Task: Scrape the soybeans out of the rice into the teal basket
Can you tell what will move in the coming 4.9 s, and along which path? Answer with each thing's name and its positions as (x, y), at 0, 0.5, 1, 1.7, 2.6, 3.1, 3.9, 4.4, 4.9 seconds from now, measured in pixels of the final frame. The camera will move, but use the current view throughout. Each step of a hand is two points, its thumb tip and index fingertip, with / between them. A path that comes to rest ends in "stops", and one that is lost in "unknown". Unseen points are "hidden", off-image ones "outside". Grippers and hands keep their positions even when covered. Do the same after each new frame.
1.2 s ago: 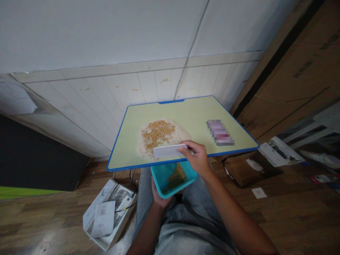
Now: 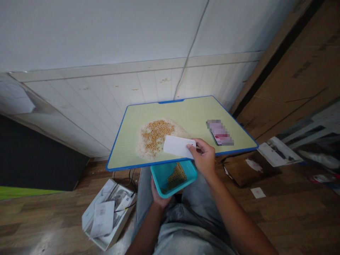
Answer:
white plastic scraper card: (180, 147) (193, 141) (193, 141) (194, 141) (194, 139) (191, 137) (186, 131) (180, 118) (180, 120)
right hand: (187, 144)/(186, 143) (201, 140)/(201, 140) (202, 141)/(203, 140) (203, 141)/(204, 140) (203, 140)/(205, 139) (199, 136)/(203, 130) (193, 138)/(187, 130) (190, 122)/(186, 119) (189, 123)/(183, 121)

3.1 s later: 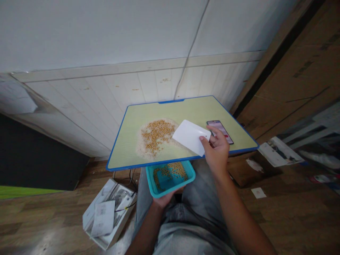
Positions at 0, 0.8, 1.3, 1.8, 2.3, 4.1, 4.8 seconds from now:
white plastic scraper card: (191, 137) (186, 131) (180, 118) stops
right hand: (199, 135)/(203, 130) (194, 137)/(187, 130) (190, 122)/(186, 119) (189, 123)/(183, 121) (190, 124)/(186, 119) (187, 124)/(183, 117) (187, 123)/(185, 118)

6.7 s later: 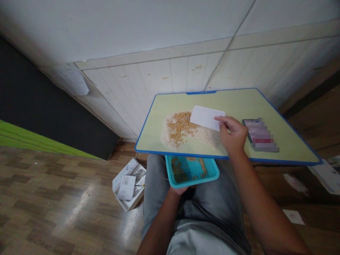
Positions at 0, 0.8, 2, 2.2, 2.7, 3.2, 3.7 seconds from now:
white plastic scraper card: (207, 118) (213, 116) (205, 122) (208, 122) (206, 123) stops

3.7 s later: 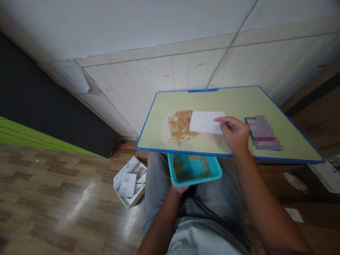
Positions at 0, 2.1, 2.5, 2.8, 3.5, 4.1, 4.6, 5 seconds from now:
white plastic scraper card: (207, 123) (206, 130) (207, 136) (211, 127) (208, 128) (206, 132) stops
right hand: (219, 124)/(214, 121) (218, 130)/(213, 128) (218, 132)/(213, 131) (224, 126)/(219, 125) (221, 127)/(216, 125) (219, 129)/(214, 128) (219, 130)/(213, 129) (217, 131)/(212, 130)

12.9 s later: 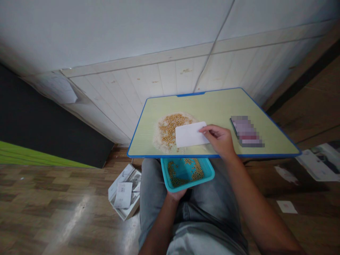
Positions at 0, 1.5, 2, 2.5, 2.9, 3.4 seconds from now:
white plastic scraper card: (192, 135) (183, 140) (191, 140) (197, 126) (189, 114) (187, 123)
right hand: (201, 131)/(198, 132) (191, 137)/(189, 139) (199, 135)/(197, 135) (208, 125)/(205, 124) (197, 112)/(195, 110) (196, 120)/(193, 119)

